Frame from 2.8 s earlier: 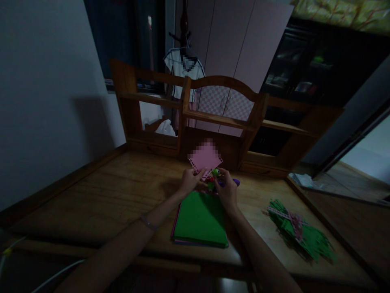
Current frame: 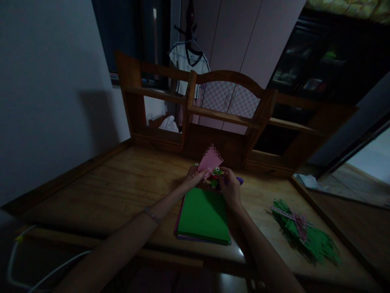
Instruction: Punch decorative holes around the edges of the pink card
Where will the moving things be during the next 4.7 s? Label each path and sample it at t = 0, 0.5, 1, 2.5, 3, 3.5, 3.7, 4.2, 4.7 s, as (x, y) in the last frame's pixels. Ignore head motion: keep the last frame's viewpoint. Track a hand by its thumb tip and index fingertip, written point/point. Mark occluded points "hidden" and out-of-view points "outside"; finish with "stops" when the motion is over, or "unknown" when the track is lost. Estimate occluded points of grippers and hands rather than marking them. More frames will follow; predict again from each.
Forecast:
green craft hole punch: (217, 172) (217, 171) (217, 171) (220, 175) (219, 177) (217, 179) stops
right hand: (220, 176)/(220, 169) (221, 175)/(221, 168) (218, 175)/(223, 168) (223, 174)/(221, 171) (221, 174)/(219, 176) (220, 175)/(219, 178) stops

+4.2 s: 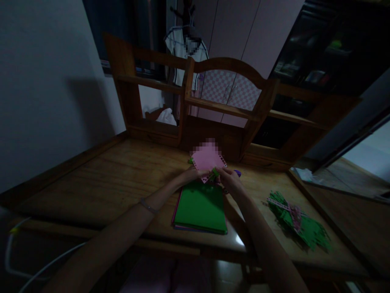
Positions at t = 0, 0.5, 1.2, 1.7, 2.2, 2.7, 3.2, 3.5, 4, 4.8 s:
pink card: (208, 159) (208, 160) (213, 155) (215, 155) (216, 156) (216, 157) (216, 158) (213, 156) (209, 150) (210, 150)
green craft hole punch: (215, 173) (216, 173) (217, 169) (219, 168) (219, 169) (219, 169) (220, 169) (220, 170) (223, 167) (233, 165)
left hand: (211, 171)/(213, 166) (212, 170)/(214, 167) (212, 164)/(214, 162) (212, 164)/(214, 164) (212, 165)/(214, 167) (212, 166)/(213, 169) (214, 168)/(216, 170) (214, 167)/(216, 164) (209, 161)/(210, 160) (209, 161)/(210, 161)
right hand: (217, 168)/(217, 174) (218, 167)/(217, 173) (219, 166)/(217, 169) (223, 164)/(219, 168) (222, 165)/(219, 170) (222, 165)/(219, 169) (222, 166)/(219, 167) (221, 166)/(218, 166) (228, 163)/(223, 167) (236, 159)/(230, 164)

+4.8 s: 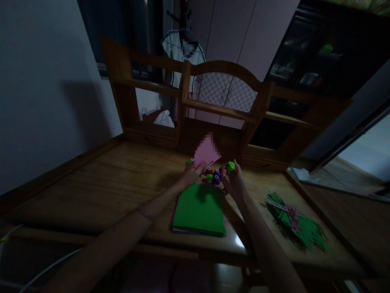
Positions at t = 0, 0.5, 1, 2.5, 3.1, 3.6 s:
green craft hole punch: (230, 167) (228, 169) (229, 170) (239, 170) (237, 174) (232, 178)
right hand: (234, 161)/(228, 166) (232, 160)/(225, 174) (233, 161)/(225, 171) (242, 162)/(235, 170) (231, 174)/(233, 175) (230, 176)/(230, 177)

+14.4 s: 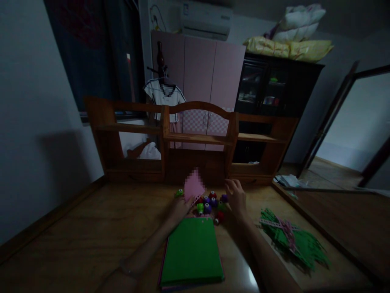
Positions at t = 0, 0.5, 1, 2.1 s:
pink card: (194, 186) (184, 182) (187, 183) (188, 182)
left hand: (194, 196)/(196, 199) (187, 191)/(187, 201) stops
right hand: (229, 185)/(225, 182) (228, 187)/(227, 191) (219, 194)/(214, 187) (219, 194)/(216, 188)

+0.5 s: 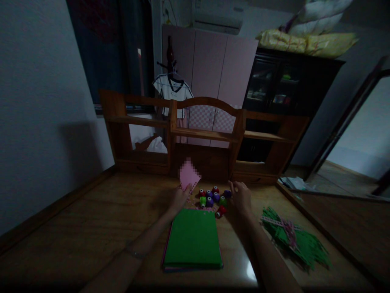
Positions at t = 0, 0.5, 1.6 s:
right hand: (231, 184)/(230, 188) (222, 190)/(218, 183) (222, 190)/(219, 184)

